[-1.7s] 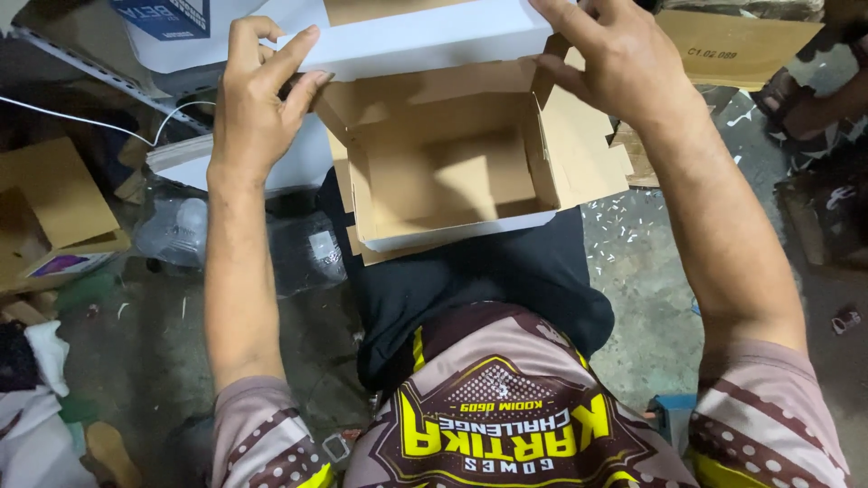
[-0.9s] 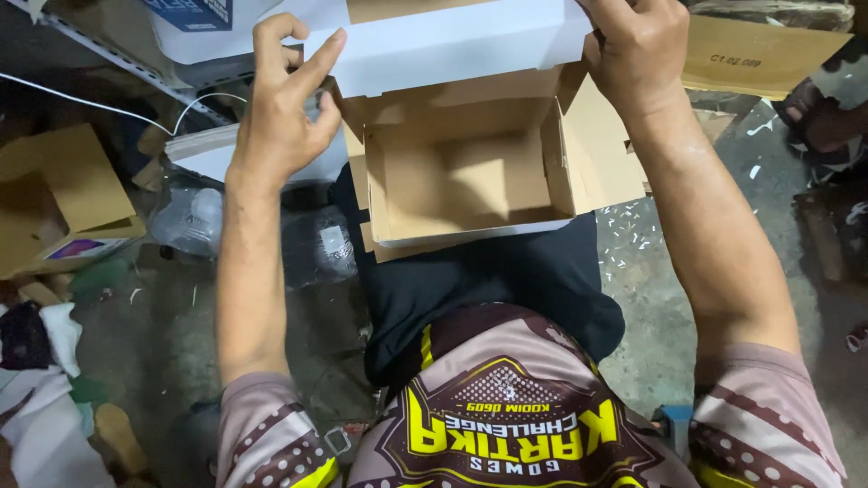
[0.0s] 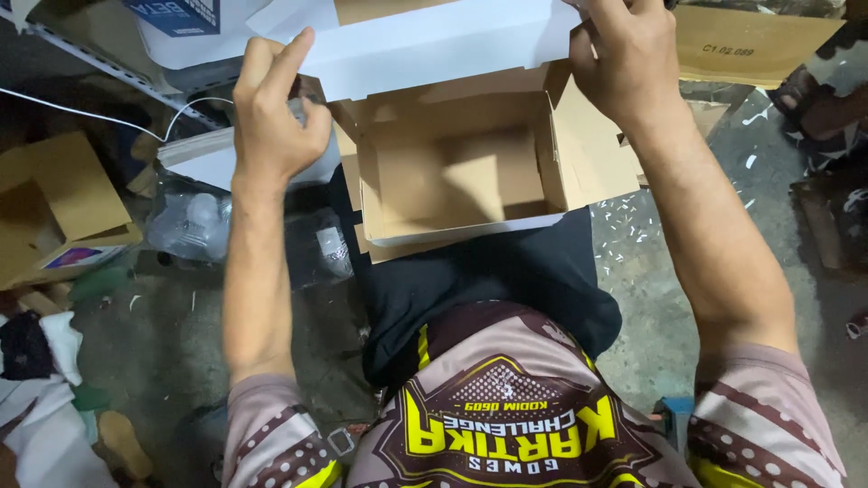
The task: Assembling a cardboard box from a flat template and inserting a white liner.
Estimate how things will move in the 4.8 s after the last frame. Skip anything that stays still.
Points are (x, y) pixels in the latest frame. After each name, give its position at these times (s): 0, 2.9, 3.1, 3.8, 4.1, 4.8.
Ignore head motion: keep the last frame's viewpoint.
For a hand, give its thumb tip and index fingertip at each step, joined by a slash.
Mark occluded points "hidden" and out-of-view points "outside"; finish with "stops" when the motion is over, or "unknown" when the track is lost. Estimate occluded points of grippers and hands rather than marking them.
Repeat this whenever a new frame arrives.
white cardboard box with brown interior: (452, 131) (453, 137) (453, 136) (461, 144) (463, 145) (453, 146)
left hand: (302, 95)/(307, 33) (299, 33)/(318, 11) (300, 34)/(321, 13) (310, 31)/(323, 21) (327, 21)/(318, 36) (312, 34)/(323, 5)

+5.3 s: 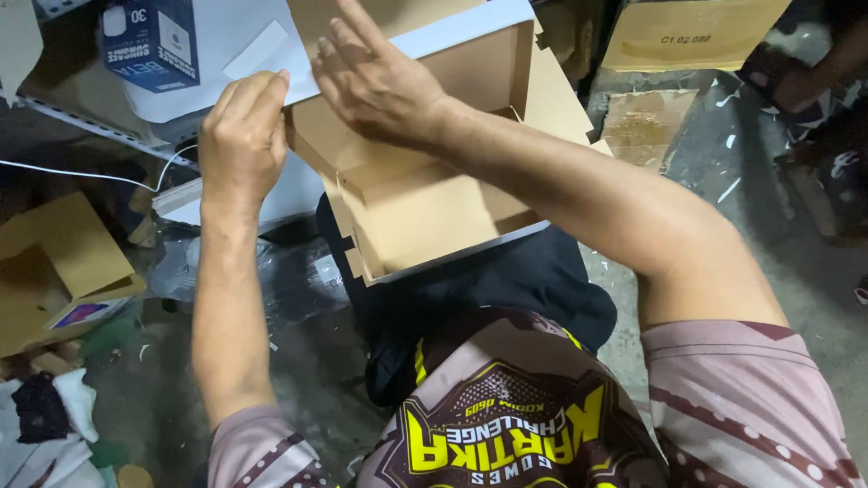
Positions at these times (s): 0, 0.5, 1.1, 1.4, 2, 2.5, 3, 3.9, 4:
white cardboard box with brown interior: (427, 165) (422, 157) (426, 153) (423, 151) (429, 156) (434, 168) (444, 199) stops
left hand: (265, 100)/(285, 76) (266, 102)/(286, 77) (268, 98)/(284, 75) (321, 150)/(314, 173) (329, 168)/(318, 198) (337, 190)/(320, 216) (315, 217)/(338, 197) (353, 191)/(331, 157) (356, 184)/(343, 153)
right hand: (323, 90)/(309, 55) (469, 31)/(448, 7) (516, 61)/(515, 52) (534, 90)/(511, 86) (534, 114)/(521, 112) (544, 126)/(543, 135) (544, 127)/(523, 128) (567, 223)/(570, 195) (566, 212)/(559, 200)

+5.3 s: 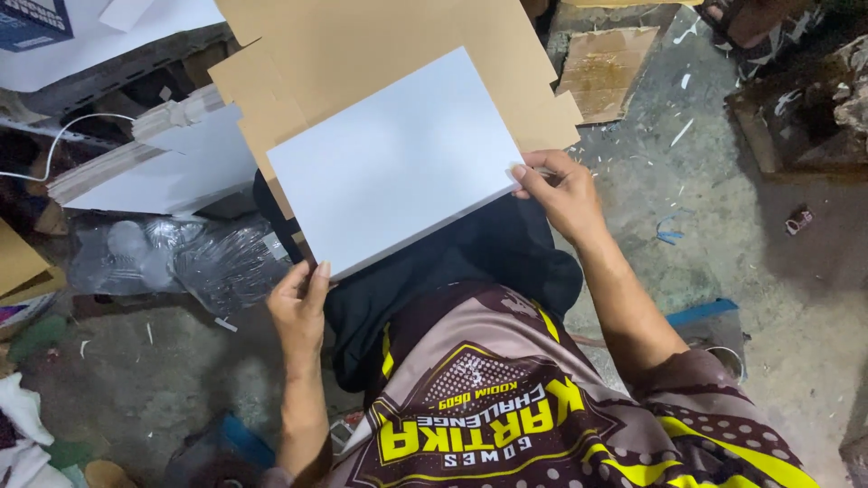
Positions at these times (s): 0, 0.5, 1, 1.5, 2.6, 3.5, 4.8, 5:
white cardboard box with brown interior: (397, 163) (398, 163) (395, 154) (385, 132) (366, 114) (365, 107) (383, 115) (382, 123)
left hand: (322, 265)/(318, 258) (336, 265)/(317, 253) (298, 219)/(271, 200) (283, 174)/(264, 154) (354, 204)/(327, 178) (336, 210)/(315, 189) (282, 119)/(268, 102) (257, 88)/(227, 72)
right hand: (517, 170)/(518, 159) (510, 172)/(513, 163) (521, 166)/(516, 159) (506, 99)/(502, 92) (453, 162)/(455, 150) (468, 153)/(474, 161) (472, 209)/(477, 174) (484, 197)/(479, 177)

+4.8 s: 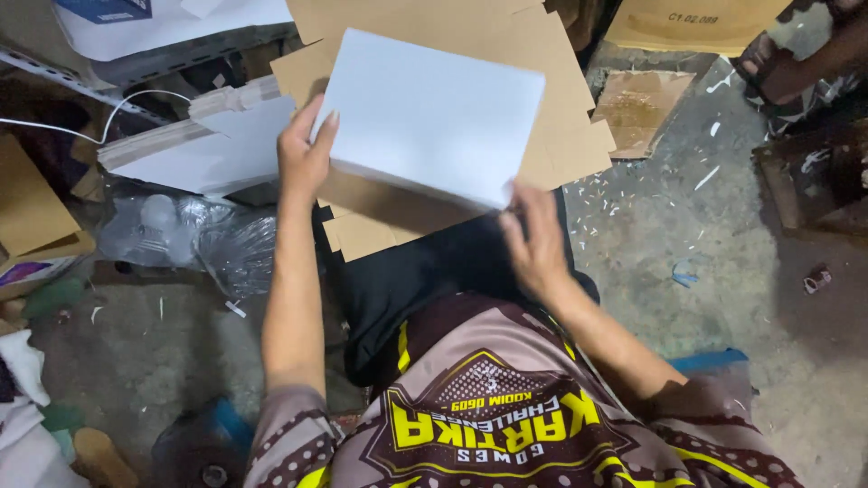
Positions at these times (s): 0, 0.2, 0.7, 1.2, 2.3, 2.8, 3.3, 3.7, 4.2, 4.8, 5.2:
left hand: (335, 113)/(323, 96) (315, 83)/(290, 64) (383, 175)/(367, 150) (427, 223)/(388, 194) (461, 260)/(449, 245) (292, 121)/(300, 104) (350, 187)/(327, 169) (367, 196)/(344, 197) (334, 192)/(341, 174) (347, 181)/(342, 171) (355, 192)/(305, 166)
right hand: (503, 217)/(512, 184) (515, 208)/(512, 188) (543, 139)/(535, 118) (509, 182)/(512, 146) (529, 161)/(528, 133) (527, 177)/(508, 186) (515, 174)/(528, 150) (512, 170)/(527, 149) (544, 143)/(531, 136) (537, 141)/(540, 125) (524, 149)/(557, 109)

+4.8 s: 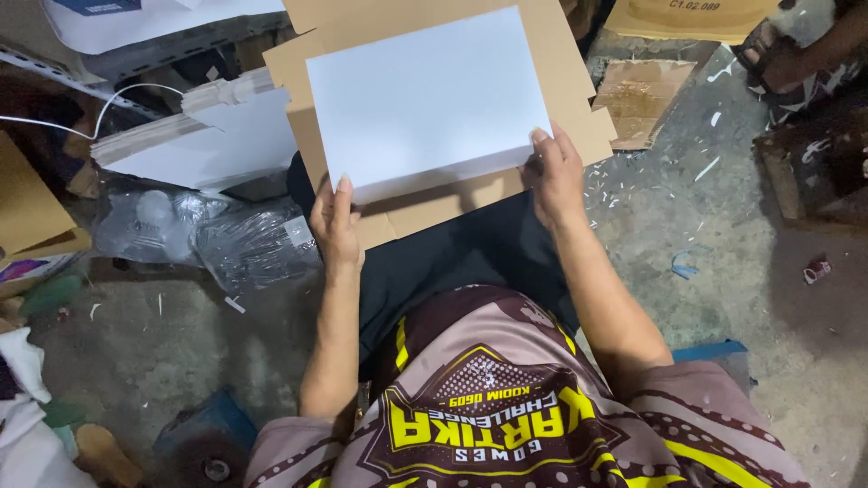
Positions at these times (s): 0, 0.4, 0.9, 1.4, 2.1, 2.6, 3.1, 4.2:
white cardboard box with brown interior: (427, 104) (431, 112) (429, 114) (429, 116) (438, 111) (437, 108) (440, 110) (589, 96)
left hand: (344, 175)/(339, 164) (353, 185)/(301, 159) (423, 187)/(410, 137) (263, 202)/(244, 186) (341, 171)/(345, 167) (338, 155)/(345, 145) (344, 162)/(341, 139) (552, 150)/(512, 114)
right hand: (538, 132)/(541, 116) (525, 141)/(559, 99) (397, 214)/(406, 139) (575, 120)/(590, 87) (547, 129)/(552, 101) (550, 128)/(557, 100) (554, 124)/(559, 96) (558, 182)/(600, 164)

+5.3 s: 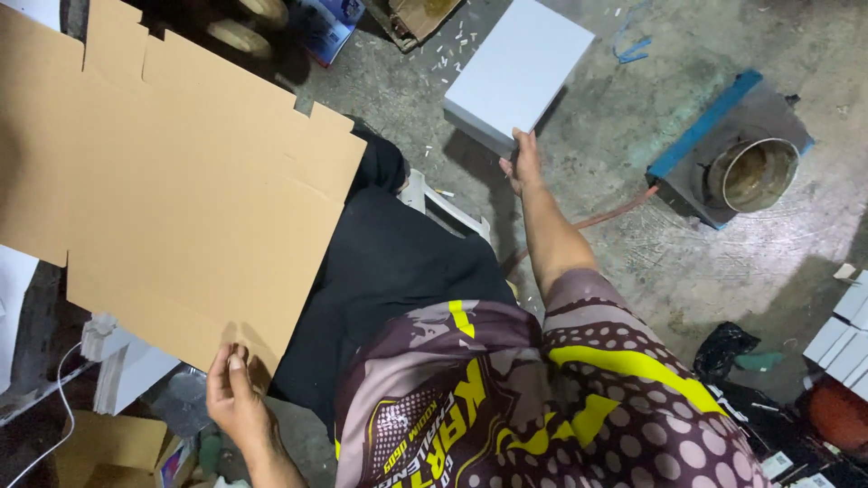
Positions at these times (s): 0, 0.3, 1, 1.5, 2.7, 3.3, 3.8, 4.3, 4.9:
white cardboard box with brown interior: (518, 75) (495, 61) (490, 67) (484, 77) (237, 391) stops
flat brown cardboard template: (190, 190) (190, 190) (190, 190) (190, 190) (257, 179) (244, 195) (248, 184) (249, 203) (244, 217)
left hand: (233, 360)/(226, 349) (222, 370)/(209, 363) (209, 372)/(198, 369) (194, 380)/(185, 379) (199, 366)/(197, 358) (181, 376)/(173, 373) (328, 312)/(342, 290) (320, 272)/(326, 245) (325, 269)/(325, 243)
right hand: (516, 130)/(519, 124) (502, 125)/(510, 121) (501, 140)/(499, 147) (502, 144)/(495, 146) (408, 90)/(396, 103) (347, 158)/(341, 138) (372, 167)/(374, 163) (362, 194)/(367, 190) (318, 270)/(304, 262)

